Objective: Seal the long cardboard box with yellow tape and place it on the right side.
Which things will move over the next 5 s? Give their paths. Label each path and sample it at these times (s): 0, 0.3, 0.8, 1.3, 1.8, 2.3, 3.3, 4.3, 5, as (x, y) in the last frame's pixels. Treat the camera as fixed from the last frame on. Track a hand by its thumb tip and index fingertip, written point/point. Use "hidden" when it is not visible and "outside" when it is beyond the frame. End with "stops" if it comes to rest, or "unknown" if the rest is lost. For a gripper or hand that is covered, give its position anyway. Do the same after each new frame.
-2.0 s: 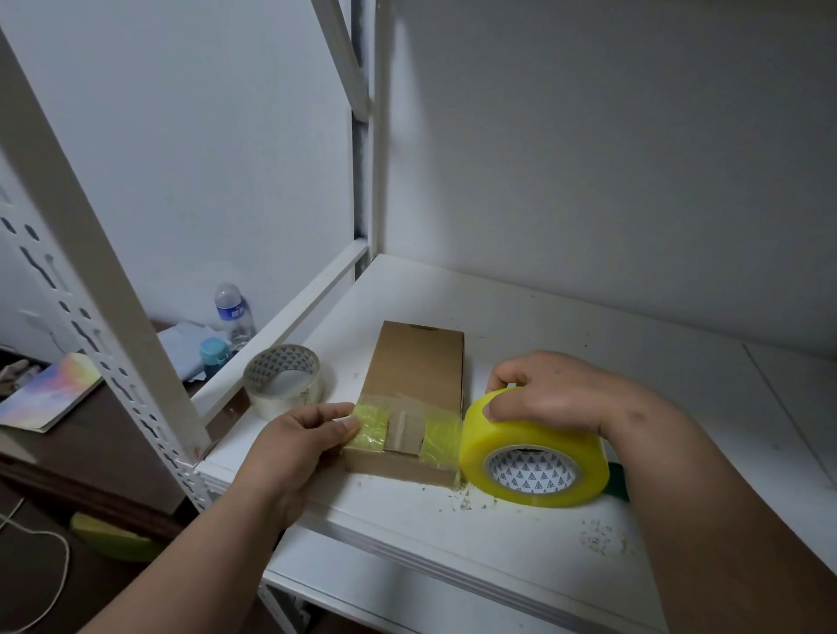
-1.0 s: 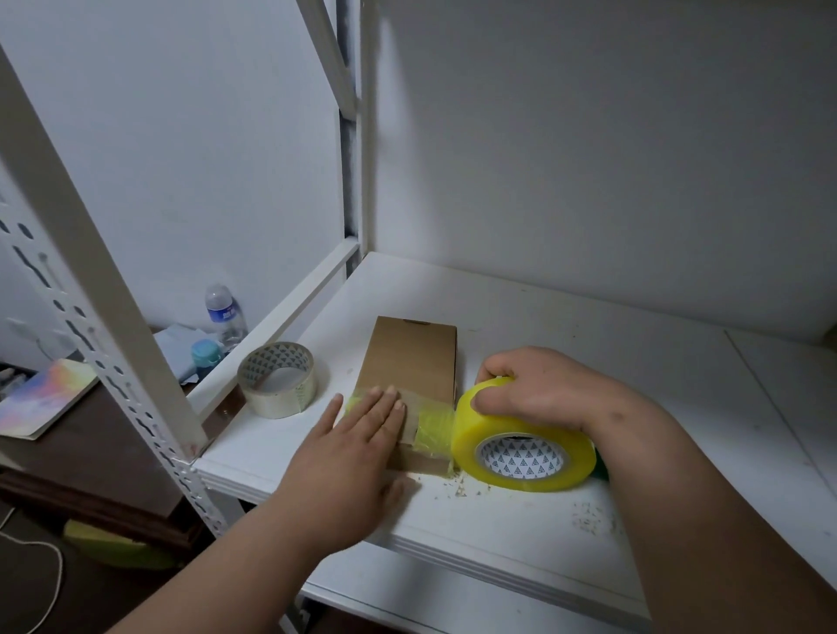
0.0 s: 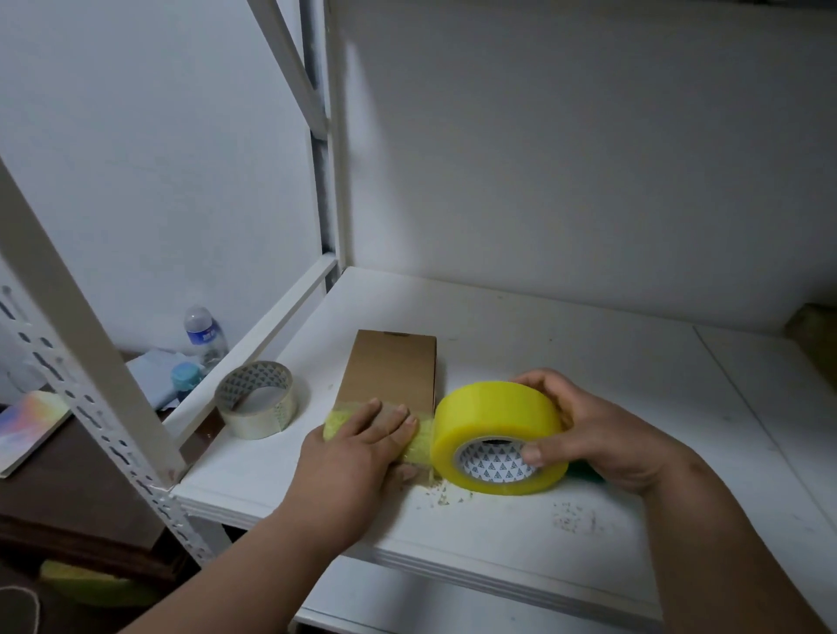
long cardboard box: (388, 395) (393, 390) (399, 428) (359, 380) (375, 381) (344, 390) (383, 496) (399, 420) (406, 395)
yellow tape roll: (498, 438) (500, 415) (387, 339) (428, 362) (455, 406) (394, 394) (387, 421) (538, 488) (515, 443)
left hand: (414, 461)/(411, 430) (413, 450)/(419, 406) (449, 468)/(407, 376) (398, 431)/(349, 349) (376, 458)/(372, 360) (334, 366)/(328, 373) (334, 426)/(355, 425) (433, 507)/(408, 414) (407, 450)/(400, 384)
right hand: (518, 463)/(499, 393) (515, 411)/(515, 365) (393, 268)/(391, 276) (447, 289)/(435, 300) (477, 344)/(459, 340) (431, 338)/(419, 319) (405, 378)/(403, 369) (498, 406)/(518, 428) (580, 409)/(507, 409)

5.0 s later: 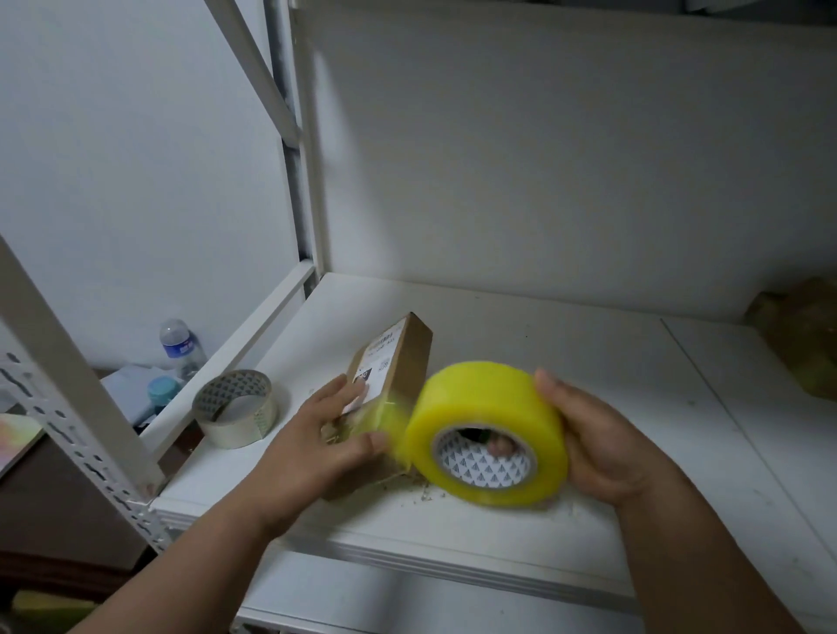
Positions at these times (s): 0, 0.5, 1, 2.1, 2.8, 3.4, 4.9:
long cardboard box: (383, 395) (314, 457) (323, 395) (327, 408) (354, 419) (362, 420) (358, 404)
yellow tape roll: (487, 434) (343, 368) (399, 454) (372, 417) (485, 485) (488, 499) (464, 447)
left hand: (386, 447)/(378, 384) (329, 426)/(359, 394) (288, 433)/(277, 362) (324, 477)/(323, 410) (321, 484)/(335, 422) (348, 483)/(346, 429) (341, 470)/(350, 418)
right hand: (543, 396)/(481, 402) (414, 310)/(368, 332) (409, 375)/(404, 415) (365, 350)/(384, 392) (436, 408)/(476, 451) (441, 423)/(466, 428) (495, 452)/(483, 349)

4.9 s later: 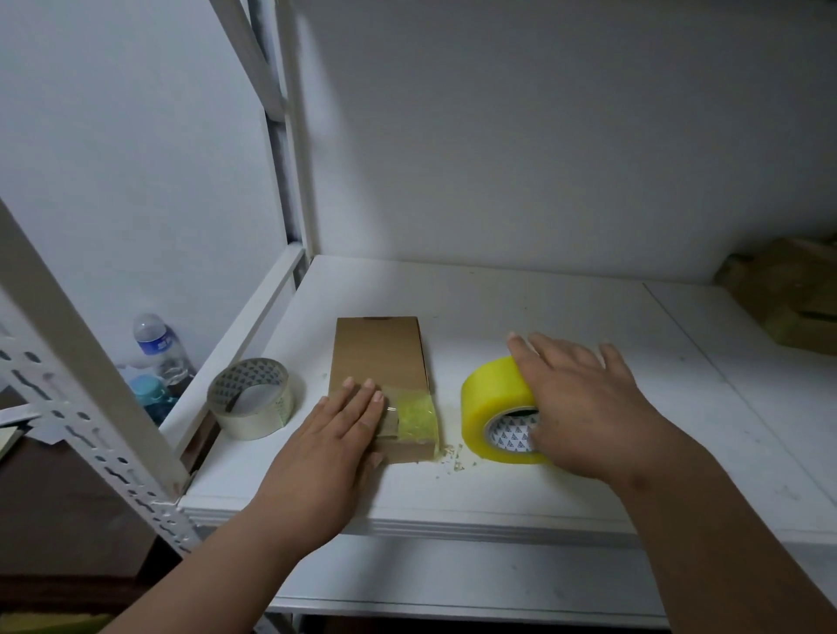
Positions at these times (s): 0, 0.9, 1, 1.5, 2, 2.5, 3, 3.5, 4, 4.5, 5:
long cardboard box: (383, 383) (381, 386) (380, 385) (384, 387) (385, 375) (410, 409) (406, 404) (404, 366) (387, 362) (358, 362) (364, 379)
yellow tape roll: (510, 413) (513, 414) (513, 414) (513, 414) (501, 405) (447, 311) (451, 309) (517, 334) (537, 370) (459, 396) (449, 402)
left hand: (375, 449)/(375, 398) (381, 463)/(380, 422) (389, 469)/(390, 426) (406, 437)/(385, 380) (449, 458)/(401, 368) (430, 405)/(410, 374) (433, 424)/(417, 363) (426, 435)/(414, 337) (396, 421)/(378, 329) (361, 380)/(333, 353) (367, 423)/(394, 373)
right hand: (531, 417)/(511, 320) (403, 457)/(409, 381) (399, 453)/(405, 382) (543, 400)/(544, 311) (498, 414)/(517, 363) (478, 329)/(478, 297) (485, 309)/(467, 277) (551, 333)/(519, 303) (565, 354)/(533, 319) (468, 390)/(453, 326) (469, 405)/(457, 337)

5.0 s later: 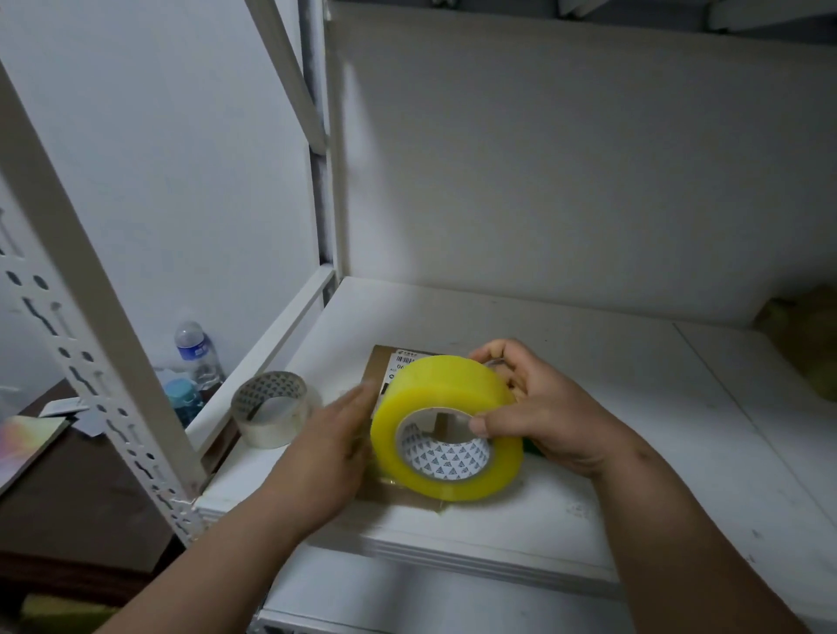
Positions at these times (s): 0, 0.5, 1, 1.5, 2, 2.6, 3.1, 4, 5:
long cardboard box: (375, 399) (378, 401) (402, 418) (400, 411) (410, 389) (383, 415) (382, 390) (392, 497) (411, 419)
yellow tape roll: (446, 427) (456, 429) (546, 470) (540, 466) (516, 384) (459, 368) (480, 428) (392, 419) (543, 469)
left hand: (374, 442)/(404, 396) (389, 479)/(402, 421) (406, 520)/(411, 424) (448, 504)/(446, 411) (433, 429)/(405, 354) (430, 448)/(437, 383) (411, 447)/(385, 350) (348, 459)/(373, 453) (394, 494)/(362, 398)
right hand: (470, 432)/(465, 366) (479, 401)/(469, 391) (531, 459)/(536, 415) (539, 454)/(539, 407) (565, 420)/(543, 347) (495, 349)/(485, 296) (506, 406)/(492, 354) (412, 391)/(402, 353) (508, 400)/(526, 424)

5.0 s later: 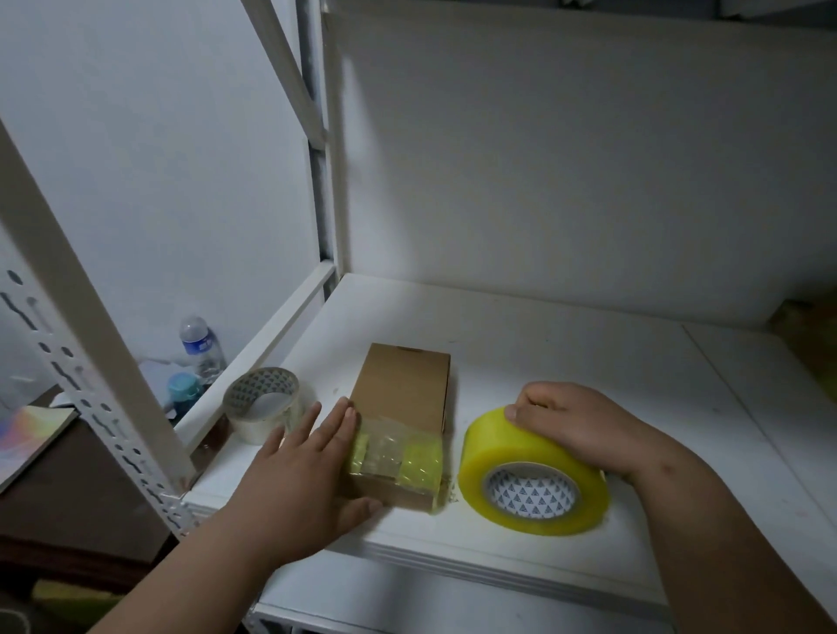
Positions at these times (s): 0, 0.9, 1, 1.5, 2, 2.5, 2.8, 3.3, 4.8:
long cardboard box: (400, 420) (396, 415) (397, 415) (400, 419) (394, 414) (394, 420) (397, 421) (402, 412) (367, 400)
yellow tape roll: (532, 475) (524, 478) (526, 477) (513, 484) (520, 475) (520, 475) (520, 475) (515, 471) (457, 401)
left hand: (379, 495)/(353, 397) (433, 530)/(432, 448) (424, 505)/(425, 427) (401, 491)/(396, 401) (373, 473)/(384, 422) (368, 481)/(378, 420) (389, 501)/(389, 403) (447, 509)/(424, 411) (383, 464)/(373, 373)
right hand: (498, 402)/(517, 427) (483, 412)/(500, 411) (486, 410)/(501, 402) (495, 397)/(474, 382) (353, 499)/(362, 406) (381, 515)/(400, 440) (547, 457)/(541, 381) (538, 505)/(546, 444) (489, 387)/(485, 345)

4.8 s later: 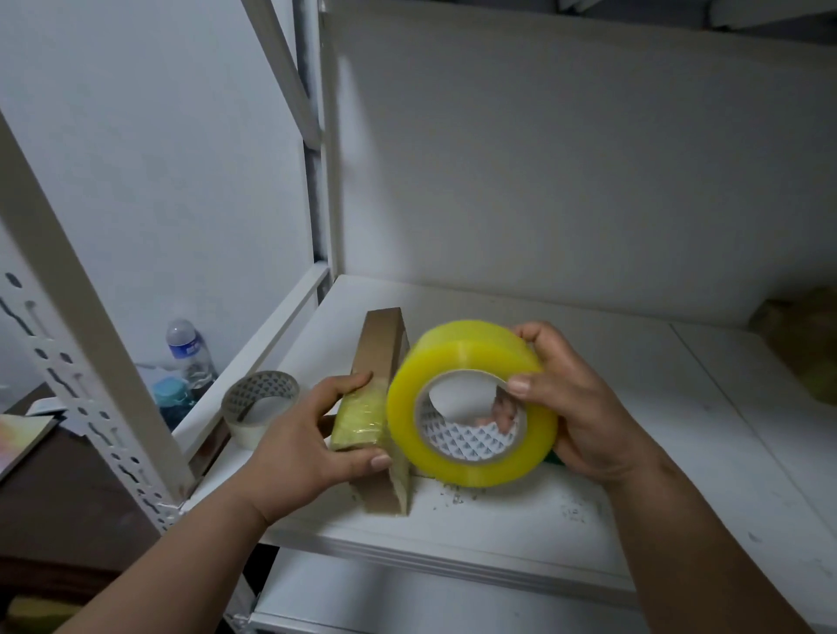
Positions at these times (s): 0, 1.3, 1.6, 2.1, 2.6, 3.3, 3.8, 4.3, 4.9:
long cardboard box: (375, 403) (375, 415) (364, 390) (384, 416) (384, 411) (384, 394) (392, 396) (394, 409) (386, 393)
yellow tape roll: (471, 403) (446, 439) (420, 434) (504, 456) (520, 467) (512, 458) (479, 391) (481, 395) (479, 460)
left hand: (395, 467)/(379, 375) (341, 427)/(332, 386) (358, 462)/(376, 414) (358, 492)/(351, 401) (402, 499)/(395, 433) (439, 474)/(415, 405) (441, 461)/(399, 358) (428, 453)/(436, 378) (385, 457)/(373, 358)
right hand: (503, 389)/(494, 347) (457, 409)/(456, 383) (446, 461)/(438, 374) (518, 444)/(504, 400) (519, 450)/(511, 414) (530, 474)/(516, 403) (496, 365)/(490, 320) (508, 381)/(495, 335) (486, 444)/(470, 382)

